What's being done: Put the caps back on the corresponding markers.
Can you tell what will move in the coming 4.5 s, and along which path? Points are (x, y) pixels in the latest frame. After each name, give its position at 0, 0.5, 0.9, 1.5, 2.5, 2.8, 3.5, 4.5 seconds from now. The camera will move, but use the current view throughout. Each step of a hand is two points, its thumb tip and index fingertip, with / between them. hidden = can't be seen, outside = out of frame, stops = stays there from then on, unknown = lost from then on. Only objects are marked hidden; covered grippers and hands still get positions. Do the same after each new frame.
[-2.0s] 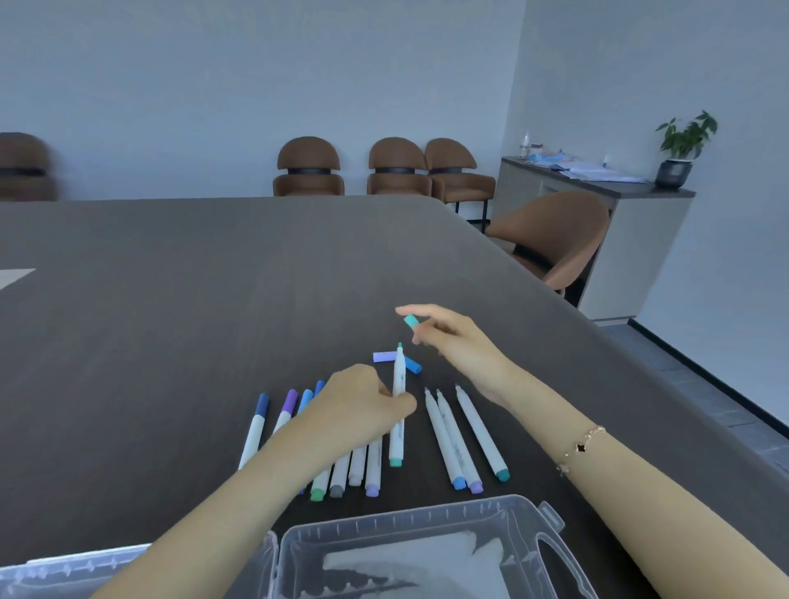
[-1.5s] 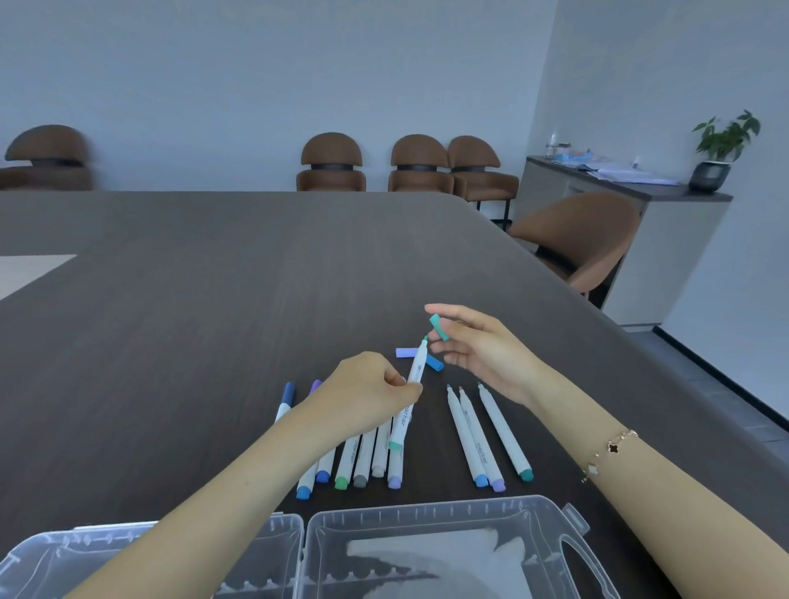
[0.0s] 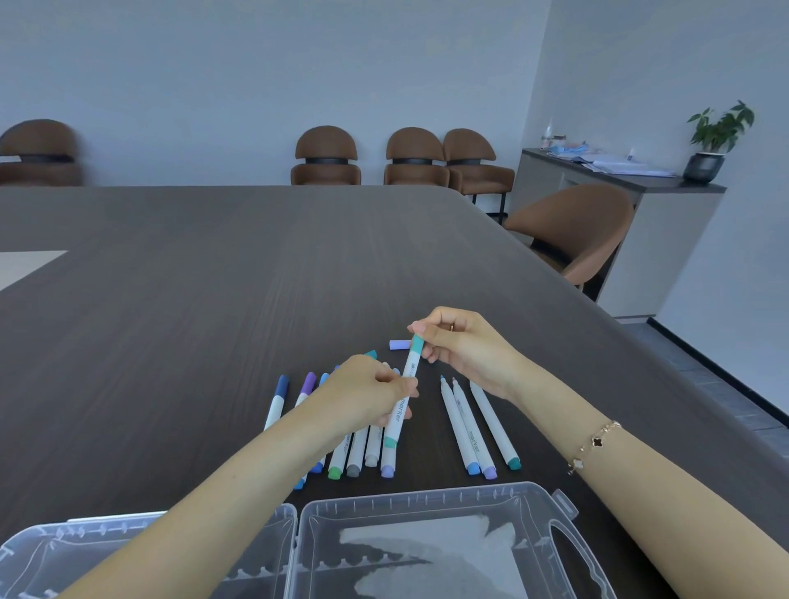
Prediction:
mint green marker: (402, 398) (422, 419) (405, 452) stops
mint green cap: (417, 343) (425, 370) hidden hidden hidden hidden hidden (406, 370)
blue marker: (459, 426) (459, 426) (459, 426) (463, 437) (425, 384) (425, 384) (441, 381) hidden
blue cap: (429, 353) (429, 353) (427, 353) (470, 347) (454, 329) (450, 336) (453, 333) (436, 365)
left hand: (414, 374)/(417, 388) (431, 397)/(408, 423) (456, 390)/(435, 407) (464, 413)/(449, 417) (429, 377)/(424, 396) (431, 372)/(426, 388) (445, 375)/(435, 396) (486, 409)/(462, 410)
right hand: (413, 327)/(412, 337) (459, 291)/(442, 291) (427, 351)/(412, 342) (470, 349)/(450, 339) (459, 317)/(450, 318) (451, 322)/(441, 327) (452, 311)/(443, 328) (413, 334)/(410, 336)

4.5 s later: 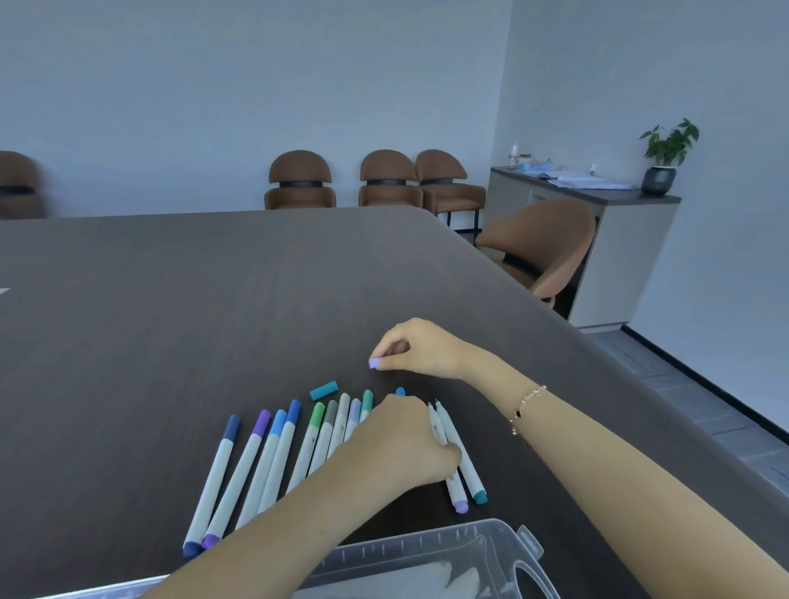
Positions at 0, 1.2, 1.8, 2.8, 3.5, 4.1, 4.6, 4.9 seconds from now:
lavender marker: (448, 461) (407, 412) (412, 422) hidden (412, 446) stops
lavender cap: (375, 363) (441, 362) (435, 372) hidden (424, 400) stops
teal marker: (462, 455) (462, 455) (462, 455) (462, 456) (259, 382) (360, 401) (382, 401) (396, 404)
teal cap: (324, 390) (324, 390) (324, 390) (324, 390) (313, 394) (411, 334) (416, 341) (415, 349)
left hand: (450, 438)/(425, 441) (418, 399)/(413, 412) (429, 402)/(426, 417) (469, 437)/(449, 431) (263, 367)/(261, 401) (371, 390)/(371, 397) (393, 385)/(389, 392) (408, 384)/(410, 401)
right hand: (375, 361)/(373, 363) (439, 347)/(433, 363) (428, 351)/(420, 374) (465, 331)/(449, 334) (314, 389)/(309, 386) (417, 317)/(408, 312) (420, 320)/(410, 320) (414, 327)/(407, 339)

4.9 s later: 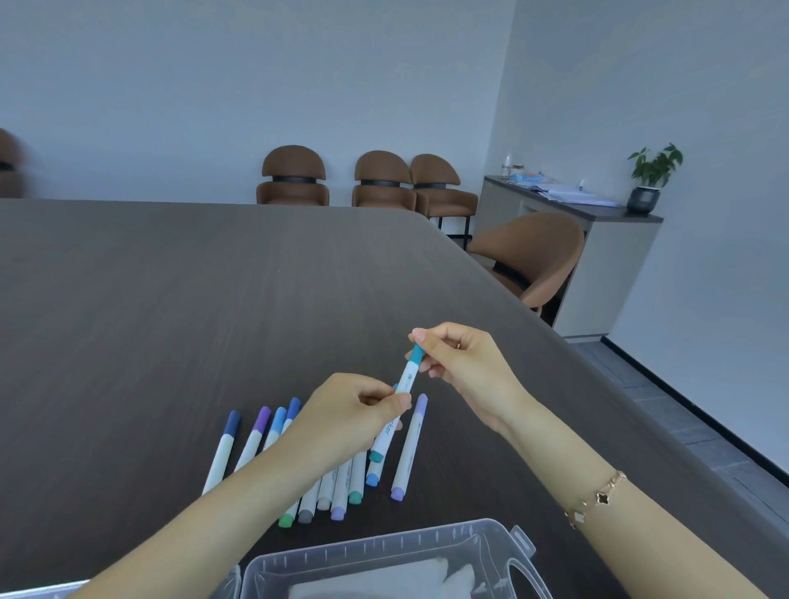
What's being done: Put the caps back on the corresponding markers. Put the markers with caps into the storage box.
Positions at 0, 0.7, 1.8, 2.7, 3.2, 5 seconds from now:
teal marker: (396, 406) (450, 446) (440, 460) stops
teal cap: (418, 353) (454, 401) (445, 414) stops
left hand: (410, 388)/(411, 404) (367, 380)/(377, 394) unknown
right hand: (417, 332)/(409, 343) (454, 382)/(445, 390) outside outside outside outside

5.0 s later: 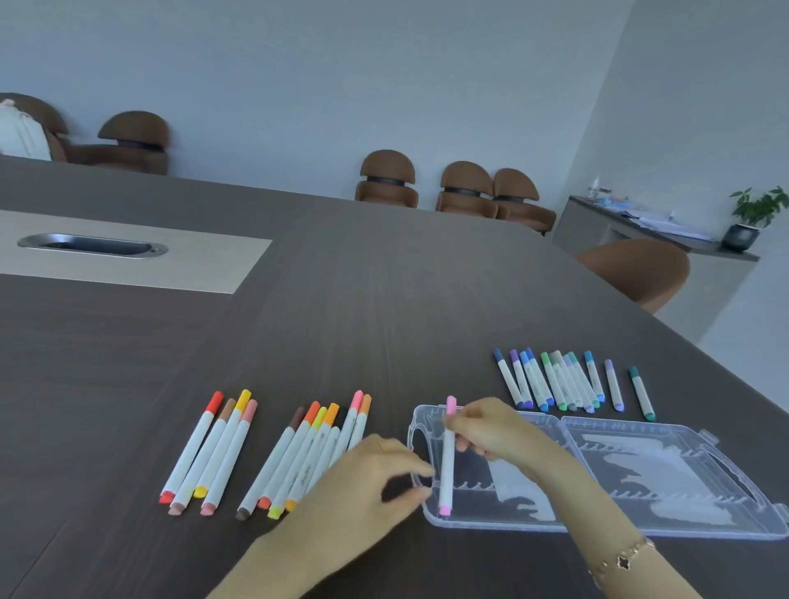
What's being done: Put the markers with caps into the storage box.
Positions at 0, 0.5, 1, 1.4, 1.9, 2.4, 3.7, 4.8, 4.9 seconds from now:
hot pink marker: (346, 433) (346, 433) (346, 433) (346, 433) (348, 428) (454, 449) (454, 456) stops
dusty rose marker: (231, 457) (231, 457) (231, 457) (231, 457) (231, 457) (231, 457) (231, 457) (236, 447) (243, 444)
right hand: (445, 415)/(451, 442) (433, 431)/(437, 450) (432, 434)/(453, 457) (381, 383)/(372, 385) (357, 386)/(353, 387) (437, 397)/(444, 389) (435, 440)/(438, 415) (265, 393)/(251, 395) (272, 387)/(258, 392)

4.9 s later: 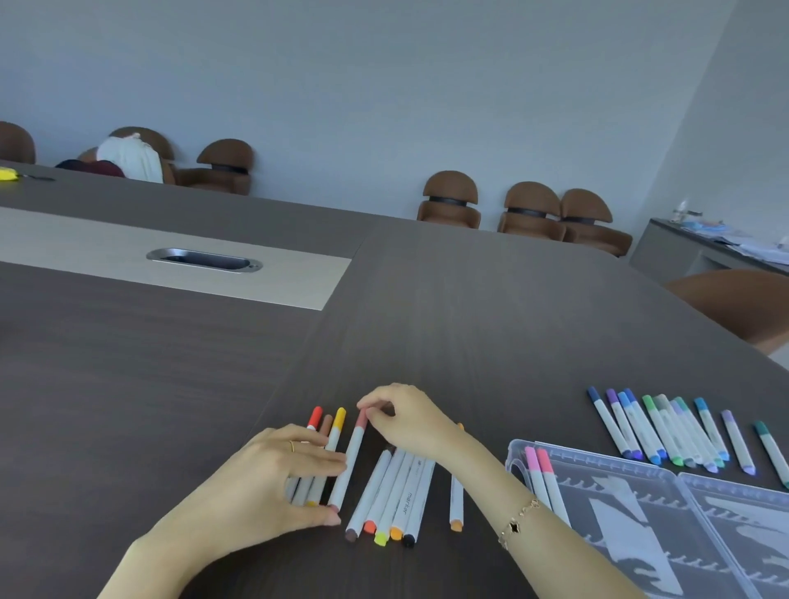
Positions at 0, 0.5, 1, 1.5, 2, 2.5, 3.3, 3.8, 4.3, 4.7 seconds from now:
dusty rose marker: (349, 463) (559, 490) (595, 506) (599, 514) (599, 511) (597, 523) stops
red marker: (311, 427) (311, 427) (311, 427) (311, 427) (311, 427) (311, 427) (304, 463) (487, 478) (637, 488) (659, 501)
left hand: (346, 525)/(364, 462) (586, 540)/(596, 498) (632, 566)/(615, 547) (633, 573)/(619, 547) (610, 543)/(612, 578) (556, 520)/(567, 496) (298, 456)/(281, 473) (466, 467)/(462, 483) (534, 497)/(547, 499) (616, 573)/(618, 571)
right hand: (369, 408)/(355, 411) (528, 427)/(525, 416) (556, 457)/(552, 452) (555, 470)/(549, 444) (554, 474)/(548, 443) (555, 478)/(549, 451) (510, 428)/(496, 422) (482, 417)/(469, 407) (591, 427)/(584, 408) (591, 450)/(581, 429)

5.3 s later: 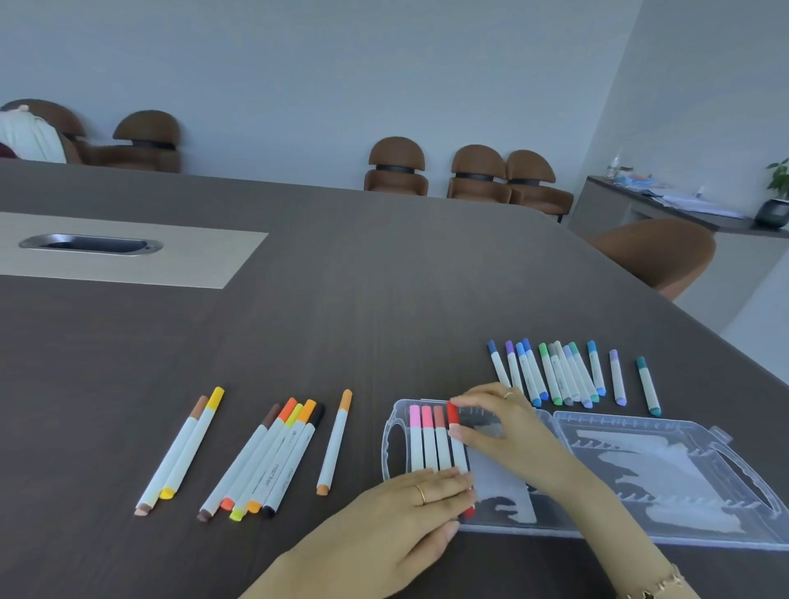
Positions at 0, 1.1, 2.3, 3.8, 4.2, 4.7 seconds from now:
red marker: (460, 458) (448, 469) stops
neon yellow marker: (268, 462) (268, 462) (376, 405) (478, 478) (465, 493) (465, 493)
left hand: (465, 517)/(492, 479) (252, 525)/(283, 451) (398, 464)/(400, 406) (480, 495)/(488, 477) (257, 411)/(266, 401) (191, 502)/(224, 420)
right hand: (451, 424)/(447, 398) (306, 403)/(306, 390) (366, 358)/(374, 344) (455, 439)/(453, 405) (370, 408)/(365, 391) (247, 384)/(233, 380)

